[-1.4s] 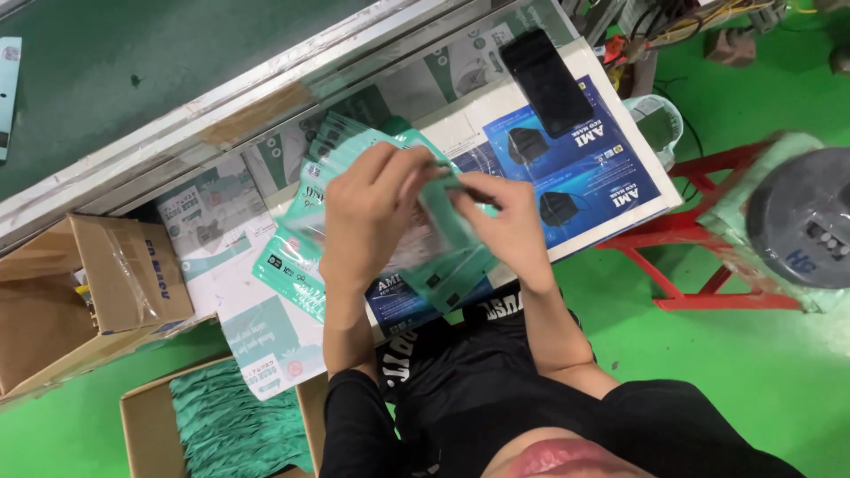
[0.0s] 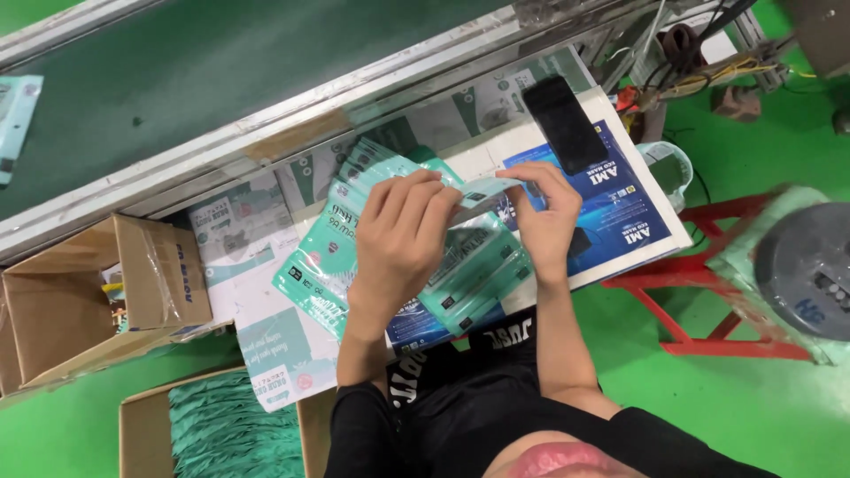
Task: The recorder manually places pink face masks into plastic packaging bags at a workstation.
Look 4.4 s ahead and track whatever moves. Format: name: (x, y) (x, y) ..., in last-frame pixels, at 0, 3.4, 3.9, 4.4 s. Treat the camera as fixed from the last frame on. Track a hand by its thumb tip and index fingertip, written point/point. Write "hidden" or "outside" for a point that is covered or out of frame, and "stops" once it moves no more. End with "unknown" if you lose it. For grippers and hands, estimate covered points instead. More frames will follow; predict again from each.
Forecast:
left hand: (455, 201)/(451, 188) (501, 208)/(506, 205) stops

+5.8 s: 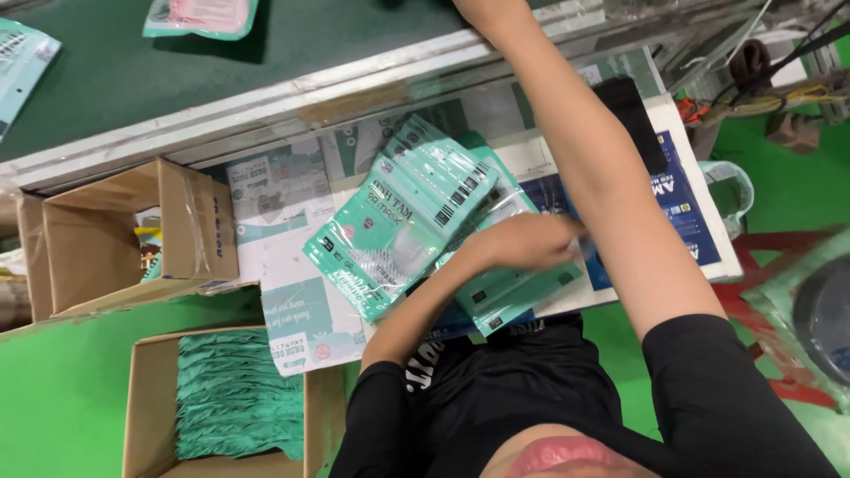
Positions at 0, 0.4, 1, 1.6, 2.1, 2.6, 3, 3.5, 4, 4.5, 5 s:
stack of pink face masks: hidden (437, 34) (546, 117) (488, 261) (460, 243) (463, 258) (478, 262) (550, 238) (572, 300) (543, 336) (506, 322)
teal plastic mask bag: (511, 272) (511, 272) (511, 272) (511, 272) (511, 272) (511, 272) (511, 272) (511, 272) (511, 272) (506, 222) (557, 230)
left hand: (577, 256)/(584, 245) (450, 88)/(412, 46) (525, 160)/(512, 107) (487, 253)/(454, 205) (469, 271)/(467, 252) (468, 268)/(450, 239) (488, 278)/(453, 215) (519, 300)/(509, 267) (473, 286)/(490, 252) (456, 265)/(478, 240) (471, 264)/(488, 245)

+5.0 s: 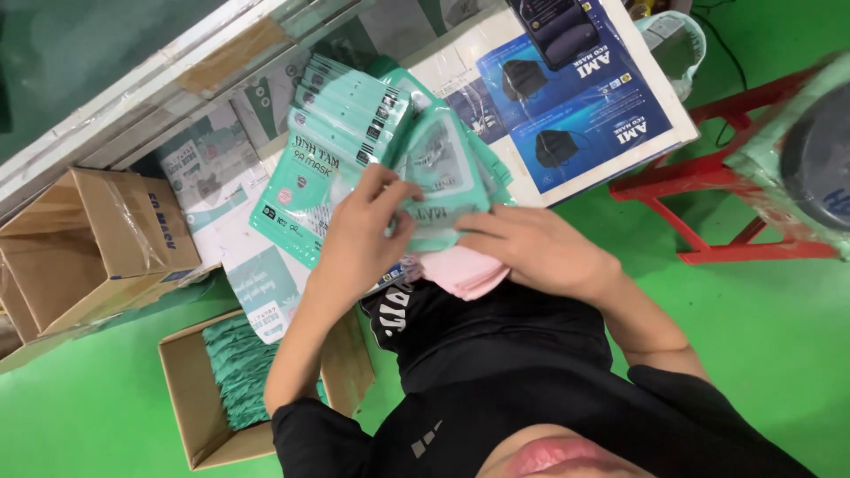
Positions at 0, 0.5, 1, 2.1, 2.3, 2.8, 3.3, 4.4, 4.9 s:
stack of pink face masks: (462, 270) (536, 235) (583, 141) (407, 95) (392, 124) (413, 174) hidden (396, 201) (402, 198)
teal plastic mask bag: (441, 173) hidden (274, 168) (188, 180) (187, 200) (45, 303) (217, 253) (315, 203) (242, 235)
left hand: (408, 220)/(419, 197) (439, 223)/(459, 175) (484, 188)/(487, 137) (438, 166)/(419, 143) (448, 202)/(444, 174) (405, 141)/(391, 126) (420, 180)/(422, 163) (343, 191)/(332, 187) (328, 200)/(305, 198)
right hand: (490, 266)/(462, 234) (551, 255)/(544, 204) (572, 166)/(591, 119) (481, 116)/(482, 94) (476, 122)/(478, 104) (473, 151)/(463, 131) (467, 159)/(461, 145) (461, 141)/(457, 122) (466, 136)/(458, 123)

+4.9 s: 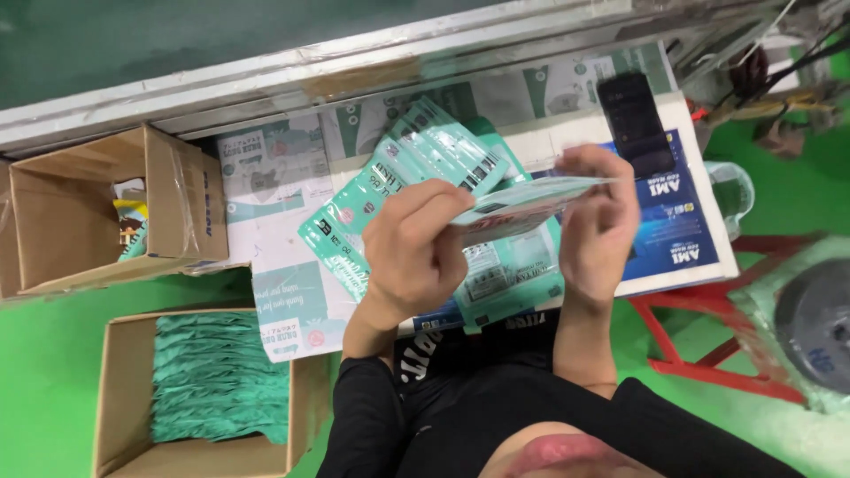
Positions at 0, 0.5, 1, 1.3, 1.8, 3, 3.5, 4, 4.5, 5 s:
stack of pink face masks: (511, 223) (366, 7) hidden hidden hidden hidden hidden hidden hidden hidden
teal plastic mask bag: (521, 210) (320, 16) (245, 32) (245, 32) hidden hidden hidden hidden hidden hidden
stack of pink face masks: hidden hidden hidden (454, 57) (484, 210) (472, 257) (607, 257) (618, 273) (555, 339) (520, 368)
teal plastic mask bag: (505, 266) (505, 266) (505, 266) (505, 266) (505, 266) (505, 266) (505, 266) (506, 231) (491, 246) (552, 386)
left hand: (449, 204)/(458, 195) (419, 199)/(395, 195) (441, 135)/(396, 80) (445, 121)/(434, 80) (485, 238)/(475, 198) (474, 307)/(485, 284) (466, 279)/(479, 252) (477, 287)/(483, 264) (475, 271)/(479, 251) (452, 303)/(481, 285)
right hand: (570, 187)/(566, 173) outside unknown

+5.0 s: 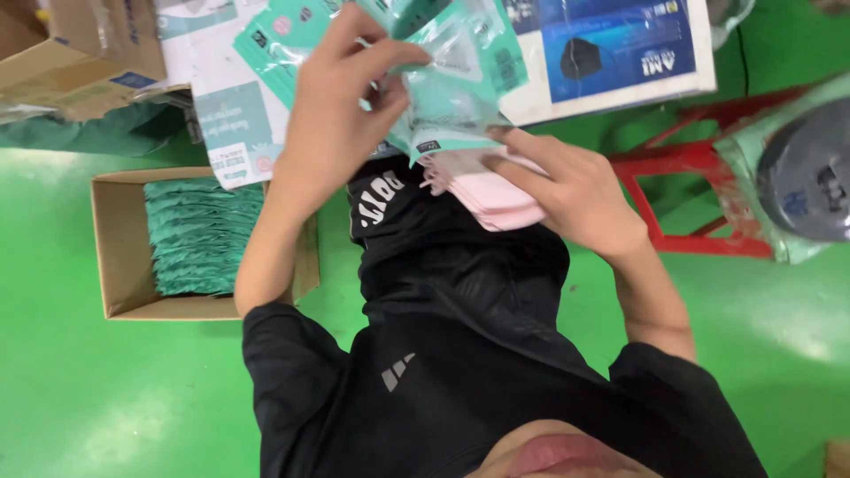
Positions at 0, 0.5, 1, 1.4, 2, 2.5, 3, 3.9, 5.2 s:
stack of pink face masks: (489, 189) (543, 124) (505, 163) (482, 169) (546, 67) hidden hidden hidden outside
teal plastic mask bag: (452, 80) (383, 60) (424, 100) (447, 81) (553, 69) (546, 21) (564, 17) (601, 52) outside
left hand: (405, 99)/(427, 60) (441, 129)/(441, 85) (487, 129)/(482, 95) (495, 143)/(510, 107) (565, 67)/(576, 16) outside outside outside (611, 297)/(613, 294)
right hand: (519, 187)/(503, 160) (536, 134)/(565, 89) (513, 139)/(517, 112) (515, 144)/(538, 102) (583, 112)/(589, 90) outside outside outside/(612, 8) unknown

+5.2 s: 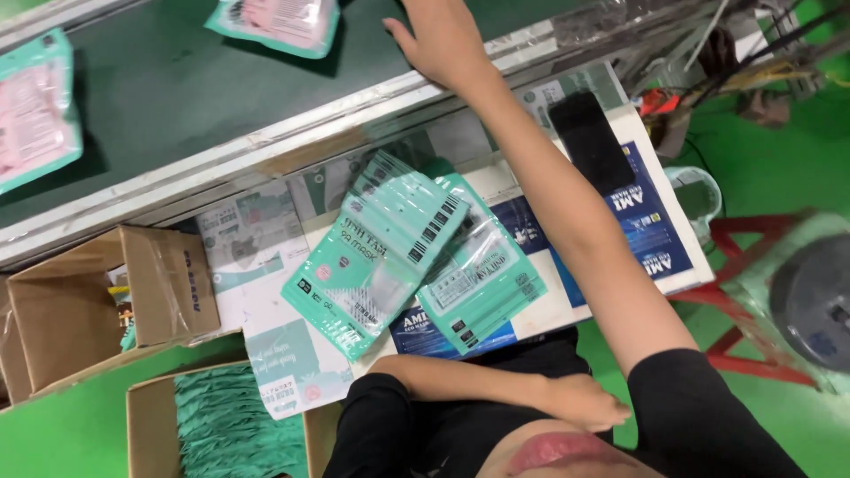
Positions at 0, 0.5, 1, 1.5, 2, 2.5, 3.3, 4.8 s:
stack of pink face masks: hidden hidden hidden (426, 199) (460, 272) (458, 253) (570, 263) (528, 192)
teal plastic mask bag: (478, 279) (478, 279) (478, 279) (478, 279) (478, 279) (478, 279) (454, 231) (447, 167)
left hand: (612, 429)/(613, 424) (610, 409)/(610, 402) (535, 282)/(524, 271) (417, 228)/(407, 199) (448, 287)/(430, 240) (462, 283)/(441, 239) (444, 280)/(455, 241) (501, 229)/(507, 189)

